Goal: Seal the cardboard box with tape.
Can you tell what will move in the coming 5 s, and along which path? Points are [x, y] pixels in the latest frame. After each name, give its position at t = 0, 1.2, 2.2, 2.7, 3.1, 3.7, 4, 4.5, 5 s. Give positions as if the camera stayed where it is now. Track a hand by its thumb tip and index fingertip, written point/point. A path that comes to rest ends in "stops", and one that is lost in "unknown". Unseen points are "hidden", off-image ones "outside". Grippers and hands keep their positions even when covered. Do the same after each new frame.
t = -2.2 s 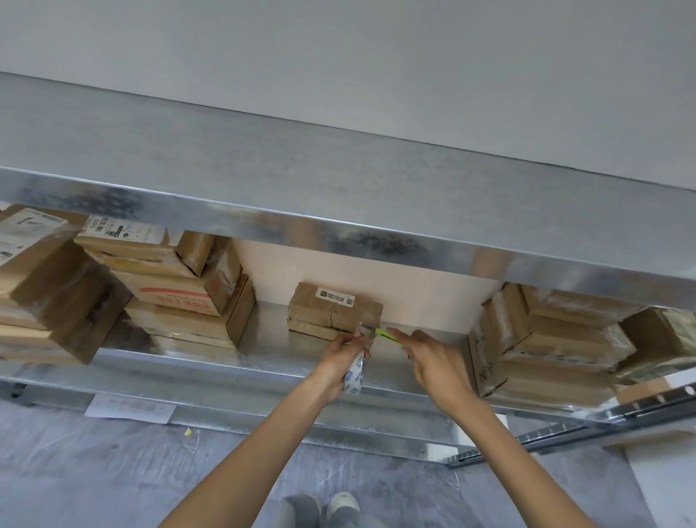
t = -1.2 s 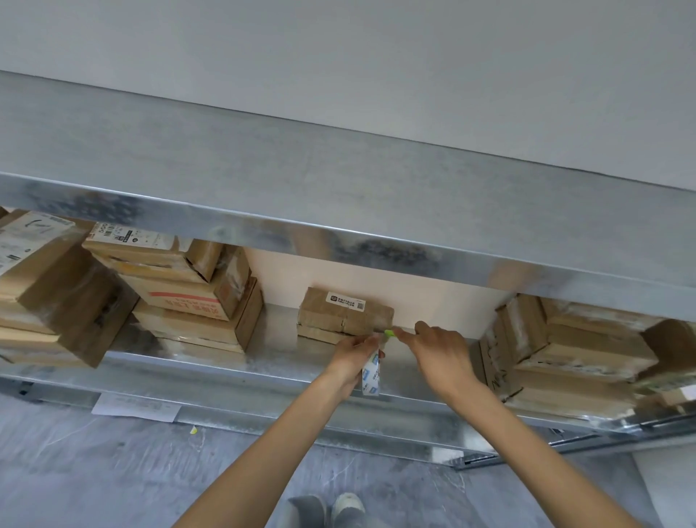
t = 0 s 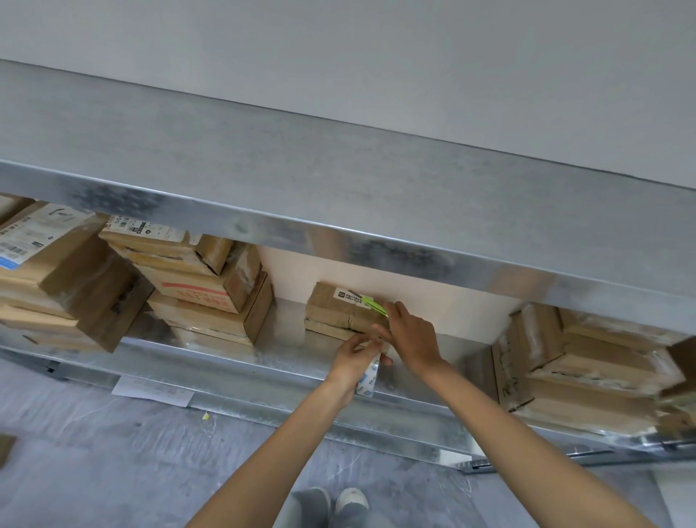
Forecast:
roll of clear tape: [369, 373] [383, 386] [406, 372] [407, 349] [391, 342] [389, 334] [388, 359] [401, 356] [450, 353]
green utility knife: [375, 306] [459, 345] [456, 359] [455, 369] stops
left hand: [380, 339]/[380, 340] [397, 352]/[392, 354] [418, 365]/[416, 344] [418, 349]/[403, 326] [405, 341]/[390, 327] [399, 334]/[396, 340] [375, 330]/[391, 345] [392, 346]/[400, 354] [403, 336]/[409, 339]
right hand: [373, 330]/[383, 309] [452, 352]/[443, 352] [411, 346]/[414, 337] [426, 340]/[416, 336] [406, 344]/[403, 334] [398, 336]/[410, 333] [382, 358]/[384, 341] [402, 345]/[402, 342] [458, 328]/[448, 326]

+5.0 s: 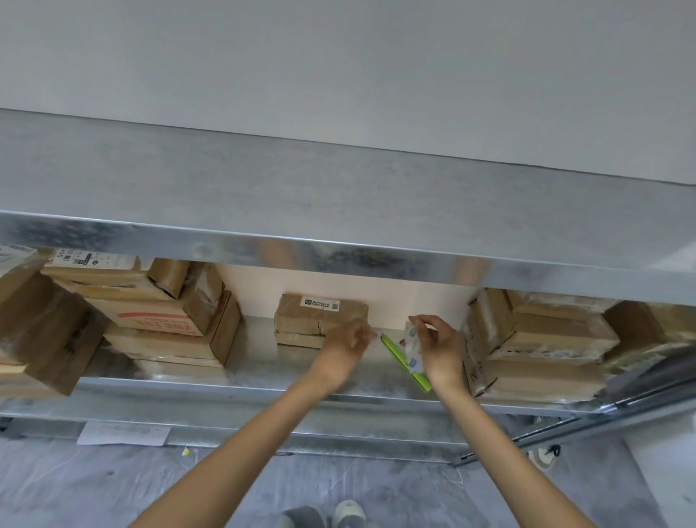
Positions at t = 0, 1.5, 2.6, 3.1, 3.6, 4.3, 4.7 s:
long cardboard box with white QR label: [320, 317] [329, 358] [325, 366] [336, 356] [334, 369] [339, 357] [348, 369]
roll of clear tape: [414, 346] [431, 355] stops
left hand: [370, 336]/[375, 338] [340, 379]/[335, 319] [337, 380]/[335, 338] [341, 385]/[349, 333] [349, 402]/[345, 338] [347, 378]/[333, 313] [341, 384]/[327, 343]
right hand: [420, 321]/[410, 321] [366, 424]/[359, 370] [362, 407]/[361, 353] [370, 386]/[364, 343] [361, 419]/[364, 373] [368, 406]/[367, 332] [356, 368]/[368, 346]

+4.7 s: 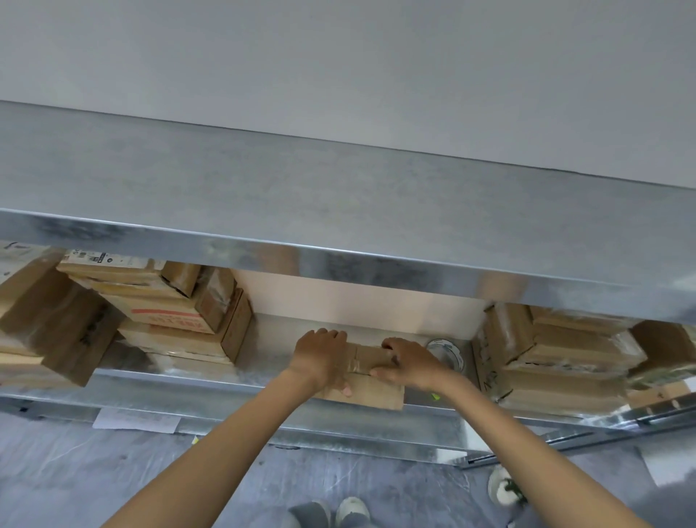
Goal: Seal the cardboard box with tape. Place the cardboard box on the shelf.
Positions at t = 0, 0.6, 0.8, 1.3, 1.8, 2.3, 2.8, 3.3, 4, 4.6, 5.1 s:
long cardboard box with white QR label: [359, 373] [363, 333] [364, 334] [365, 343] [407, 330] [321, 160] [234, 130] [222, 125] [210, 124] stops
left hand: [351, 388]/[338, 345] [338, 316]/[323, 318] [334, 319]/[316, 309] [330, 338]/[302, 309] [348, 380]/[291, 271] [253, 163]/[208, 81] [150, 115]/[119, 64] [143, 92]/[29, 12] [351, 183]/[331, 114] [540, 376]/[545, 366] [525, 315]/[525, 284]
right hand: [367, 372]/[380, 350] [367, 356]/[413, 297] [392, 338]/[427, 314] [416, 354]/[429, 314] [606, 410]/[535, 275] [406, 191]/[435, 117] [285, 147]/[281, 98] [271, 150]/[334, 73] [416, 213]/[406, 175] [542, 370]/[516, 350] [573, 322]/[574, 300]

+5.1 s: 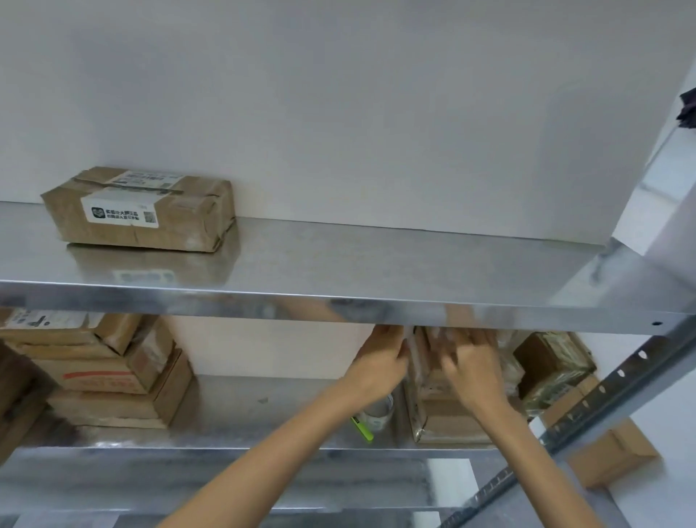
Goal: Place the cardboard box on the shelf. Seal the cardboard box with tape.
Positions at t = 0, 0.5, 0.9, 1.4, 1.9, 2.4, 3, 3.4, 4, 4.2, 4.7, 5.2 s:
roll of clear tape: [377, 412] [377, 412] [377, 412] [377, 412] [377, 412] [377, 412] [377, 412] [377, 412] [377, 412] [376, 400] [379, 402] [348, 366]
small square cardboard box with scribbled label: [459, 341] [462, 342] [454, 341] [304, 360] [275, 391] [281, 391] [292, 404] [296, 395] stops
left hand: [407, 341]/[408, 317] [426, 362]/[440, 323] [406, 350]/[420, 313] [267, 413]/[270, 366] [239, 440]/[249, 401] [257, 387]/[252, 381] [254, 409]/[256, 406] [268, 408]/[264, 388] [250, 422]/[263, 397] [250, 419]/[265, 394] [247, 414]/[261, 389] [340, 367]/[342, 351]
right hand: [444, 343]/[445, 326] [500, 329]/[509, 314] [496, 334]/[490, 329] [344, 379]/[346, 366] [307, 413]/[309, 408] [318, 391]/[319, 391] [332, 401]/[331, 413] [328, 416]/[332, 395] [327, 427]/[327, 392] [372, 414]/[360, 387] [380, 421]/[375, 427] [346, 372]/[343, 364]

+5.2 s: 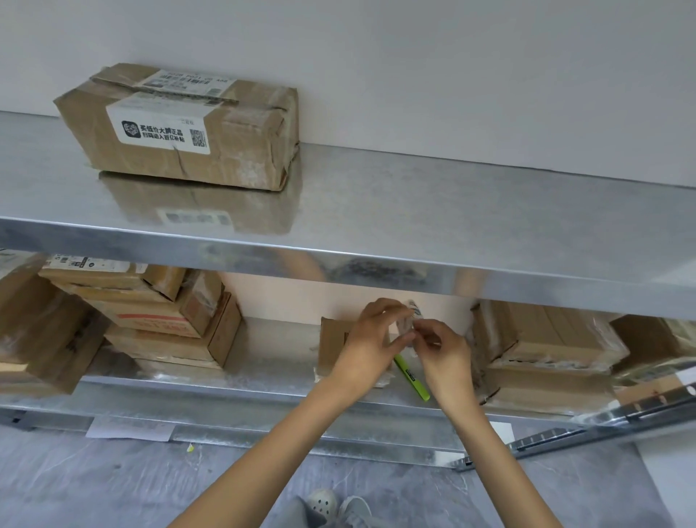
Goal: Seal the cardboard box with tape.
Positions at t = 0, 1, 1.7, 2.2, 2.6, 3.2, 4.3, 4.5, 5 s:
roll of clear tape: [409, 324] [394, 335] [385, 406] [380, 411] [381, 412] [389, 424] stops
small square cardboard box with scribbled label: [348, 351] [348, 351] [348, 351] [348, 351] [348, 351] [355, 363] stops
left hand: [411, 332]/[413, 313] [383, 284]/[383, 290] [383, 311]/[386, 317] [372, 315]/[379, 323] [379, 318]/[383, 318] [378, 328]/[386, 334] [387, 346]/[388, 330] stops
right hand: [415, 335]/[411, 327] [391, 313]/[383, 343] [387, 368]/[372, 405] [386, 369]/[366, 407] [384, 370]/[367, 405] [388, 383]/[375, 420] stops

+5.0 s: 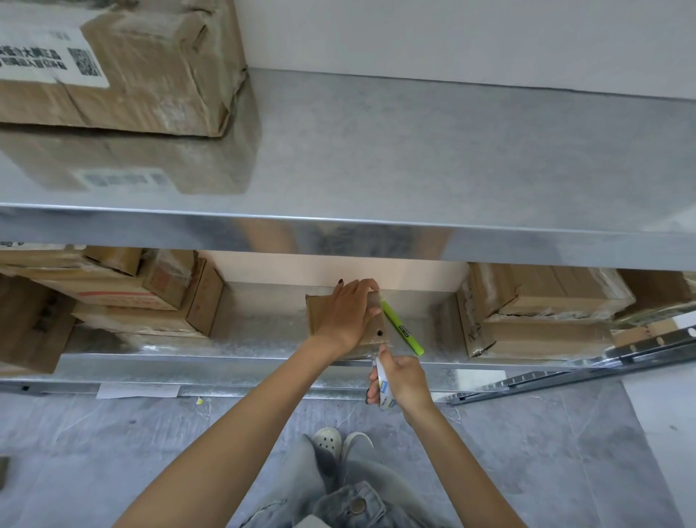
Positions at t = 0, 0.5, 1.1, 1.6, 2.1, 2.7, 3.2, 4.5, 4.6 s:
roll of clear tape: [384, 381] [383, 381] [389, 381] [394, 351] [381, 365] [374, 365] stops
left hand: [377, 303]/[376, 289] [380, 304]/[375, 274] [389, 323]/[373, 273] [362, 322]/[362, 298] [346, 294]/[351, 295] [348, 287]/[349, 292] [358, 299]/[362, 283] [356, 331]/[354, 288] [341, 371]/[347, 298]
right hand: [379, 344]/[371, 381] [379, 345]/[371, 381] [382, 347]/[376, 380] [402, 322]/[380, 354] [383, 338]/[370, 371] [374, 335]/[362, 366] [369, 336]/[360, 366] [369, 331]/[361, 365] [369, 330]/[360, 364]

